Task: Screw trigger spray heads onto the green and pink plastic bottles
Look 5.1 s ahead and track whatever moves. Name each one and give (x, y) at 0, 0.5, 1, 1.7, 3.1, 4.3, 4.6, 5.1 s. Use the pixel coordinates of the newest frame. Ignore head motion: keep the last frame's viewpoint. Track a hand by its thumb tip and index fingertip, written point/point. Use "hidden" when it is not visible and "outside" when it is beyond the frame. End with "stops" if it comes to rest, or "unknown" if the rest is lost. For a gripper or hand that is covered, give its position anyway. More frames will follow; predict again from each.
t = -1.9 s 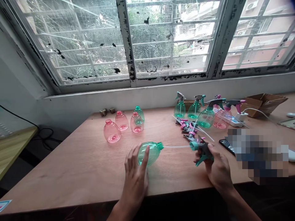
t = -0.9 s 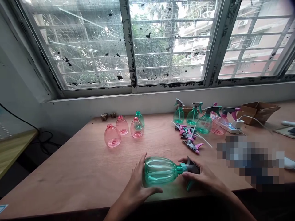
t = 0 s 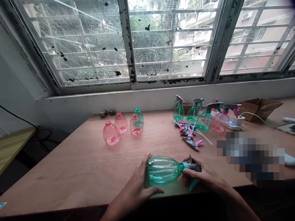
left hand: (161, 188)/(151, 154) (158, 182)/(150, 154) (158, 193)/(150, 156) (161, 188)/(149, 152) (159, 186)/(149, 153) (157, 187)/(147, 152) (159, 191)/(148, 154) (158, 191)/(147, 153)
right hand: (184, 169)/(182, 165) (182, 165)/(181, 162) (179, 164)/(179, 161) (181, 168)/(180, 161) stops

